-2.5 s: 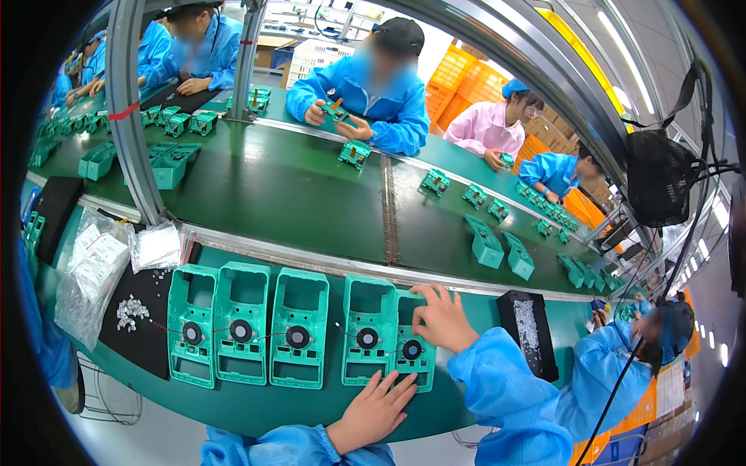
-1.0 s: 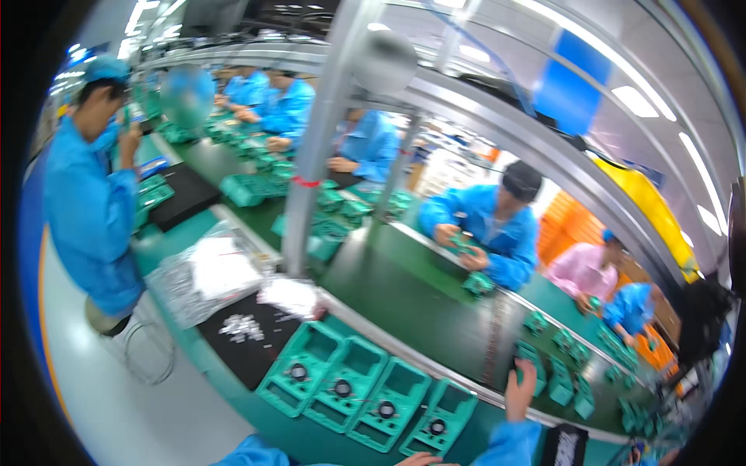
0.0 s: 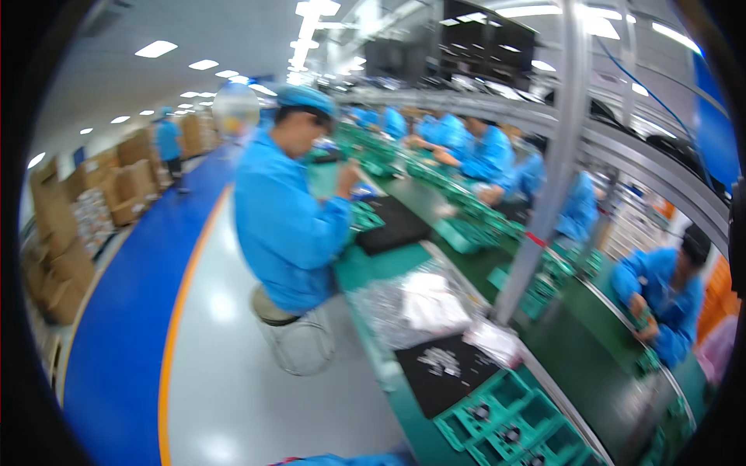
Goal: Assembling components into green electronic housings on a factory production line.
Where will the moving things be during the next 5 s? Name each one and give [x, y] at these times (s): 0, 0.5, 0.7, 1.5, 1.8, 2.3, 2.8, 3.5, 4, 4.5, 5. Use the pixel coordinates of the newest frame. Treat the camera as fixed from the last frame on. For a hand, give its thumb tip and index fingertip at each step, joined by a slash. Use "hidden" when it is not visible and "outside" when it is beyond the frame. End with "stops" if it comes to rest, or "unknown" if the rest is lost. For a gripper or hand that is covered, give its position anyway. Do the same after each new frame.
green housing with fan: hidden hidden hidden outside outside outside outside [618, 460] [643, 432] [657, 431] [657, 431]
green housing with fan: [548, 452] [548, 452] [548, 452] [548, 452] [548, 452] [548, 452] [548, 452] [548, 452] [548, 452] outside outside
left hand: outside outside outside outside outside outside outside [412, 410]/[424, 392] [422, 388]/[427, 371] [428, 375]/[428, 371] [457, 430]/[462, 427]

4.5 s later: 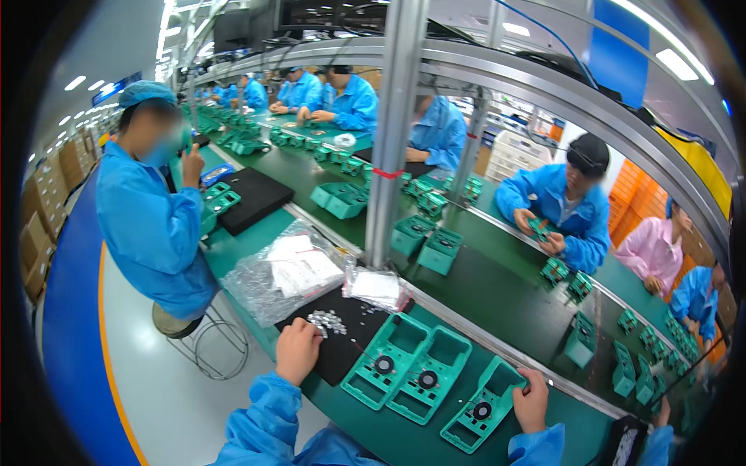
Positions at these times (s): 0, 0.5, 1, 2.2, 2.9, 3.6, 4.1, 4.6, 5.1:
green housing with fan: [485, 405] [511, 419] [511, 419] [507, 419] [507, 418] [540, 348] [563, 344] [588, 339] [588, 339]
green housing with fan: [439, 250] [439, 250] [439, 250] [439, 250] [439, 250] [439, 250] [439, 250] [476, 270] [482, 429]
left hand: [318, 340]/[315, 337] [366, 389]/[368, 385] outside outside/[488, 462] outside/[491, 463] [311, 363]/[311, 348] [319, 338]/[316, 333] [318, 333]/[316, 332] [391, 386]/[392, 387]
right hand: [519, 390]/[520, 371] [491, 436]/[496, 423] outside [510, 415]/[514, 417] [513, 411]/[518, 411] [563, 357]/[563, 352] [544, 301]/[551, 299] [509, 299]/[507, 299] [507, 388]/[493, 388]

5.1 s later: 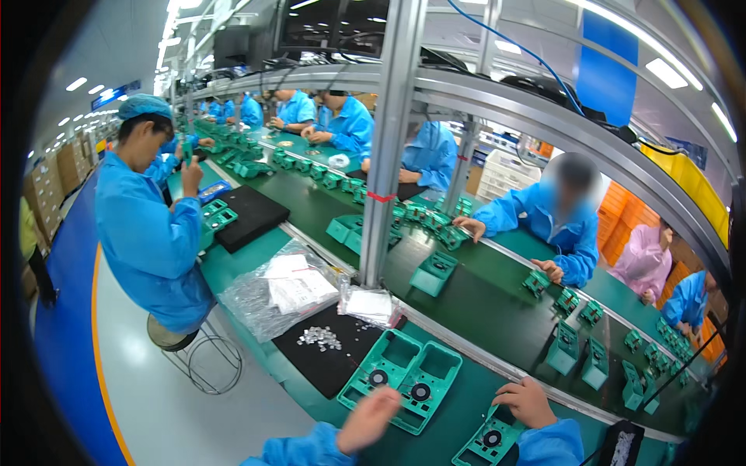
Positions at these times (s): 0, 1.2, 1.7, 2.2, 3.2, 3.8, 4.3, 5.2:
green housing with fan: [488, 439] [513, 434] [503, 435] [501, 436] [562, 348] [577, 353] stops
green housing with fan: [434, 273] [434, 273] [434, 273] [434, 273] [434, 273] [472, 291] [527, 397] [516, 432]
left hand: [397, 402]/[398, 403] outside outside outside [321, 367]/[326, 351] [331, 359]/[329, 354] [332, 356]/[331, 354] outside
right hand: [510, 407]/[497, 407] [513, 437]/[517, 435] [508, 439]/[511, 440] [509, 436]/[513, 435] [574, 361]/[577, 361] [494, 298]/[498, 305] [542, 371]/[531, 368] outside

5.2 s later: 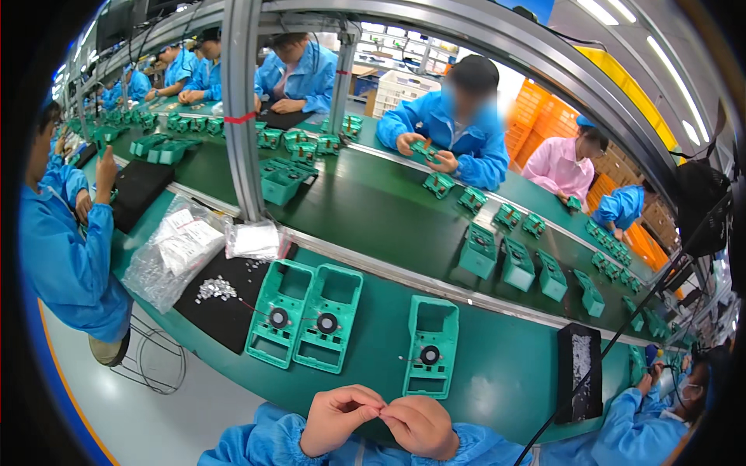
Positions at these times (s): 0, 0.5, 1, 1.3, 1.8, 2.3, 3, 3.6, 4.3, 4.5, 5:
green housing with fan: [329, 318] [329, 318] [329, 318] [329, 318] [329, 318] [329, 318] [329, 318] [332, 320] [427, 357] stops
green housing with fan: [430, 347] [430, 347] [431, 349] [432, 348] [432, 347] [426, 350] [460, 246] [464, 242] stops
left hand: [377, 411]/[379, 407] [421, 422]/[429, 397] [428, 431]/[434, 402] [429, 431]/[434, 403] [429, 428]/[434, 399] [424, 424]/[428, 397] [227, 317]/[221, 306] [235, 308]/[227, 304] [227, 294]/[223, 295] [296, 351]/[294, 353] [396, 409]/[401, 397]
right hand: [382, 415]/[384, 411] [444, 358]/[449, 356] [442, 340]/[448, 343] [443, 341]/[449, 343] [442, 337]/[446, 332] [428, 319]/[414, 316] [477, 254]/[482, 253] [355, 290]/[352, 273] [439, 320]/[432, 307] [405, 369]/[407, 352] [414, 395]/[420, 389]

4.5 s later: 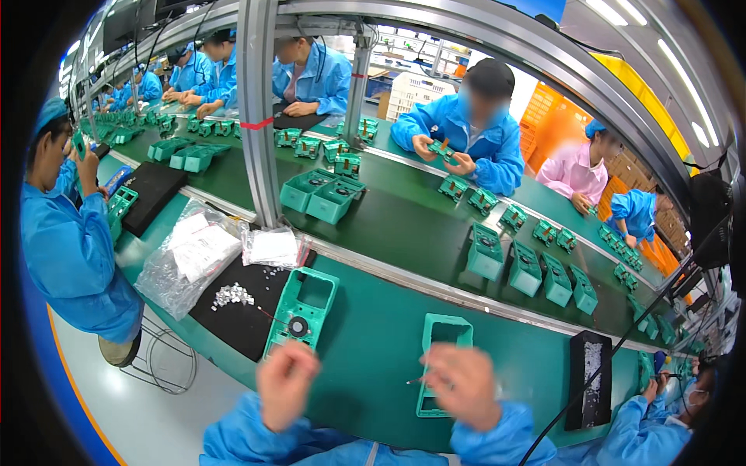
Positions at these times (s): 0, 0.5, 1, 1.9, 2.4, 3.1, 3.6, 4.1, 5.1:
green housing with fan: [444, 362] [444, 362] [444, 365] [442, 367] [452, 257] [475, 255] stops
green housing with fan: [301, 317] [301, 317] [301, 317] [301, 317] [301, 317] [303, 318] [320, 321] [394, 345] [395, 346]
green housing with fan: [335, 199] [335, 199] [335, 199] [335, 199] [335, 199] [351, 199] [410, 362] [395, 362] [395, 362]
green housing with fan: [304, 189] [304, 189] [304, 189] [304, 189] [304, 189] [304, 189] [304, 189] [304, 189] [337, 341]
left hand: [315, 361]/[312, 364] [415, 418]/[420, 406] [434, 442]/[442, 420] [434, 438]/[441, 416] [277, 361]/[273, 339] [289, 358]/[285, 335] [309, 360]/[309, 342] [375, 382]/[382, 356] [258, 309]/[257, 304]
right hand: [425, 379]/[428, 362] [433, 404]/[439, 398] [450, 358]/[457, 357] [443, 341]/[432, 335] [473, 267]/[476, 264] [383, 223]/[382, 227] [442, 331]/[426, 333] [402, 250]/[400, 244] [345, 307]/[333, 309]

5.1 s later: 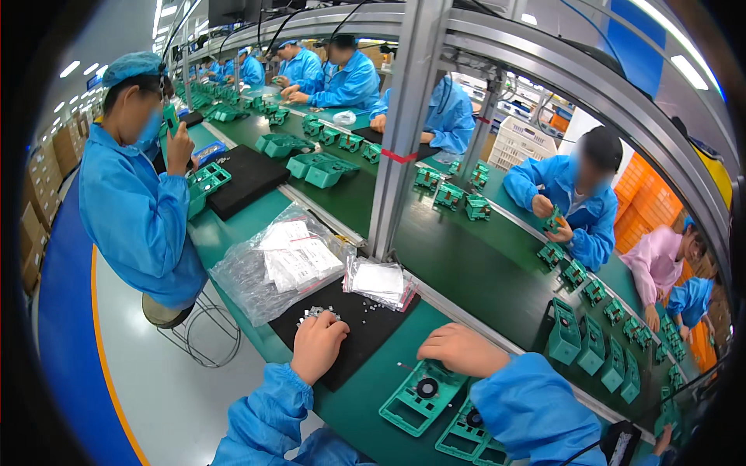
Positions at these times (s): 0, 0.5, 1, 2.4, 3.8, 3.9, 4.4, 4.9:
green housing with fan: [495, 452] [495, 452] [495, 452] [511, 418] [551, 316] [550, 316] [557, 320] [557, 320]
left hand: [342, 337]/[344, 332] [419, 449]/[421, 445] outside unknown
right hand: [437, 358]/[424, 358] [430, 459]/[432, 450] outside [513, 408]/[519, 412] [562, 318]/[569, 318] [562, 318]/[568, 313] [485, 421]/[488, 406] [438, 457]/[437, 446]

